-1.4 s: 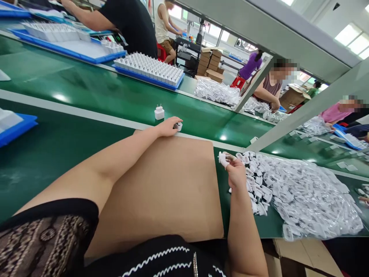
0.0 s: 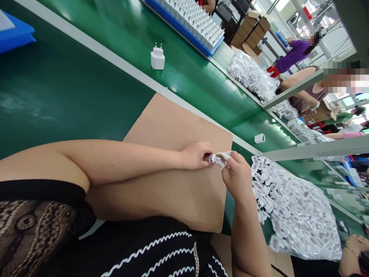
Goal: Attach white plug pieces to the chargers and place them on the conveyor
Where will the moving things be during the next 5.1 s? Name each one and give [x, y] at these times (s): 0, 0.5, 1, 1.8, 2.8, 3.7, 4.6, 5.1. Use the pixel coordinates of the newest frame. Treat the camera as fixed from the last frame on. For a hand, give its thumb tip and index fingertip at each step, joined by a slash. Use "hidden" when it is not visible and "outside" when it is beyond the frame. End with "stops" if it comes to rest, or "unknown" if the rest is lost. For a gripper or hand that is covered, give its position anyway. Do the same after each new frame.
white charger body: [211, 158] [216, 162] [238, 142] [193, 86] [193, 86] [193, 86] hidden hidden
white two-pin plug piece: hidden [224, 166] [244, 138] [197, 76] [197, 76] [197, 76] hidden hidden
white charger body: [259, 138] [259, 138] [259, 138] [236, 122] [211, 160] [211, 160] [214, 127] [216, 107]
white two-pin plug piece: hidden hidden hidden [251, 173] [225, 169] [223, 171] [219, 123] [218, 101]
left hand: [214, 165]/[211, 161] [215, 165]/[211, 161] [218, 136]/[216, 130] [245, 133]/[239, 123] [216, 168]/[213, 165] [218, 170]/[218, 163] unknown
right hand: [228, 164]/[217, 159] [222, 164]/[215, 160] [249, 169]/[251, 166] [241, 165]/[244, 155] [225, 167]/[216, 159] [220, 165]/[220, 153] [227, 166]/[233, 156] [223, 169]/[225, 160]

